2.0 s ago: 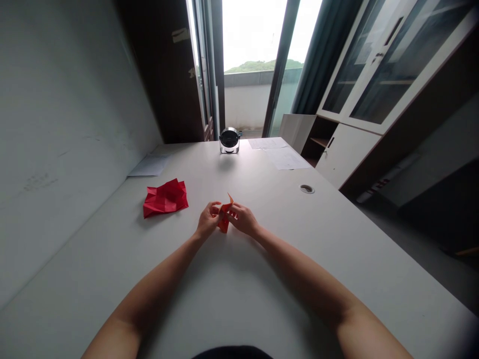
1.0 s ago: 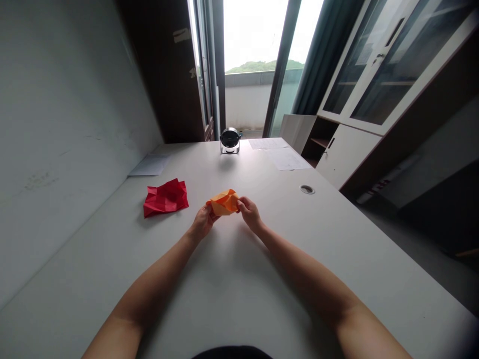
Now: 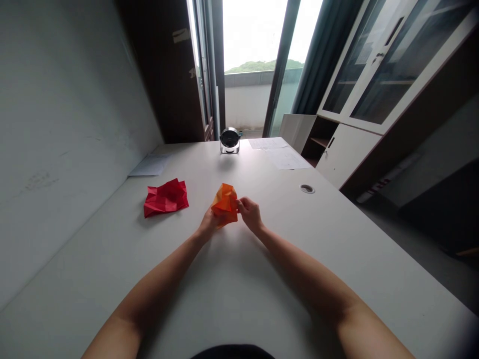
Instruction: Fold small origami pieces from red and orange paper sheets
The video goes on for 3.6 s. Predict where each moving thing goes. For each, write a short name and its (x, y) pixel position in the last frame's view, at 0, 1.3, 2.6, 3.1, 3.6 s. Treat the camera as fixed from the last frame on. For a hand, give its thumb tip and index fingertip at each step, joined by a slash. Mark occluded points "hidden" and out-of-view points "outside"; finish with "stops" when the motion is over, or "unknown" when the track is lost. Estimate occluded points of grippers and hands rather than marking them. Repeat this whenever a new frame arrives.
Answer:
orange origami paper: (225, 204) (222, 203) (212, 201) (222, 201) (225, 201)
left hand: (228, 215)/(228, 204) (216, 205)/(219, 203) (211, 205)/(214, 205) (218, 206)/(220, 204) (212, 202)/(215, 200)
right hand: (238, 200)/(238, 207) (233, 206)/(233, 207) (226, 217)/(223, 209) (235, 202)/(231, 206) (242, 199)/(241, 207)

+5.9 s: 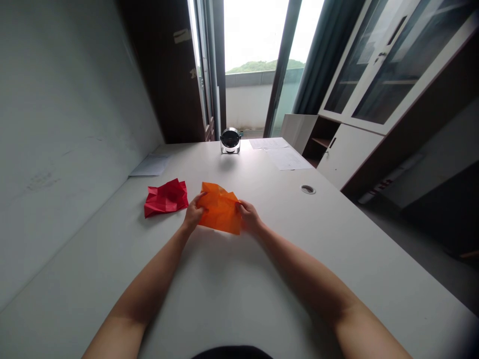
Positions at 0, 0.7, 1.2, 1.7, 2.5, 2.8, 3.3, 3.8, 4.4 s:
orange origami paper: (220, 208) (194, 195) (165, 195) (156, 198) stops
left hand: (207, 208)/(208, 197) (181, 192)/(181, 186) (150, 194)/(153, 189) (141, 193)/(144, 189) (190, 197)/(192, 193) (216, 216)/(216, 203) (218, 219)/(217, 202) stops
right hand: (236, 203)/(237, 211) (236, 203)/(233, 213) (234, 204)/(232, 214) (233, 206)/(232, 215) (234, 205)/(233, 212) (231, 214)/(232, 202) (229, 220)/(230, 203) (233, 220)/(231, 207) (231, 223)/(230, 207)

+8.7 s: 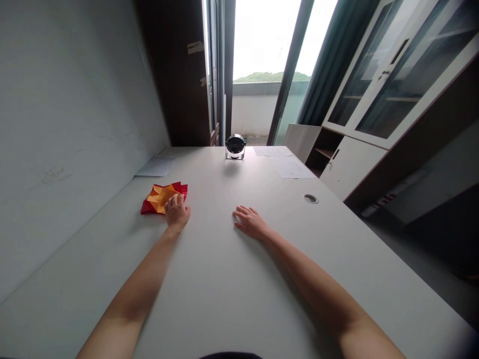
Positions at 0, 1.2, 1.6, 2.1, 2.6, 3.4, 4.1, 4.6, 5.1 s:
orange origami paper: (163, 197) (220, 206) (218, 205) (221, 211) (222, 211) (228, 216) (230, 214) (229, 215) (228, 218)
creased red paper sheet: (179, 189) (232, 203) (230, 200) (237, 203) (207, 211) (176, 196) (173, 192) (168, 193) (168, 193)
left hand: (187, 206)/(185, 195) (227, 225)/(236, 217) (227, 228)/(232, 221) (204, 202)/(206, 202) (202, 203)/(199, 200) (160, 202)/(159, 201) (190, 210)/(194, 202) (196, 205)/(199, 199) (224, 223)/(218, 232)
right hand: (236, 224)/(233, 214) (238, 216)/(235, 215) (236, 217)/(234, 213) (237, 215)/(238, 212) (239, 215)/(239, 216) (246, 212)/(246, 214) stops

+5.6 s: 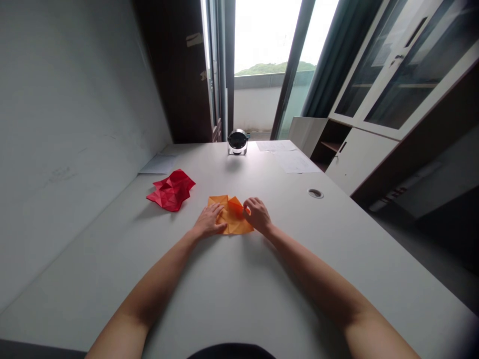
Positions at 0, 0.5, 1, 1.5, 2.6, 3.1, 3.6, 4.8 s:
left hand: (226, 224)/(226, 208) (227, 224)/(226, 210) (220, 219)/(222, 209) (216, 208)/(213, 210) (212, 207)/(210, 200) (216, 209)/(217, 202) (220, 211)/(220, 204) (215, 207)/(217, 198)
right hand: (245, 210)/(243, 209) (241, 216)/(238, 210) (240, 219)/(239, 213) (245, 205)/(246, 209) (236, 217)/(238, 213) (241, 210)/(245, 211) (240, 214)/(242, 211) (238, 215)/(235, 213)

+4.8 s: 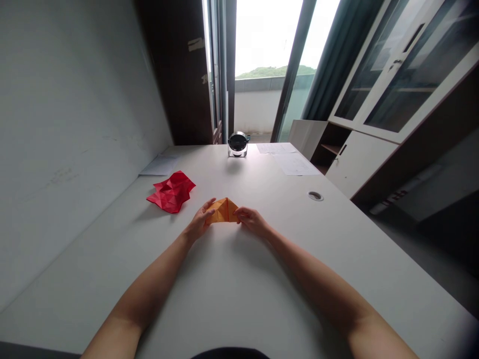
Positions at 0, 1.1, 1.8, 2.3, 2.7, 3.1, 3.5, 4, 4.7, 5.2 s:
orange origami paper: (225, 210) (227, 212) (226, 215) (224, 222) (223, 224) (223, 224) (222, 224) (223, 228) stops
left hand: (215, 209)/(217, 199) (223, 215)/(227, 212) (223, 214)/(228, 214) (225, 215)/(229, 215) (223, 214)/(226, 217) (223, 213)/(226, 216) (222, 212)/(225, 216) (220, 212)/(219, 218) stops

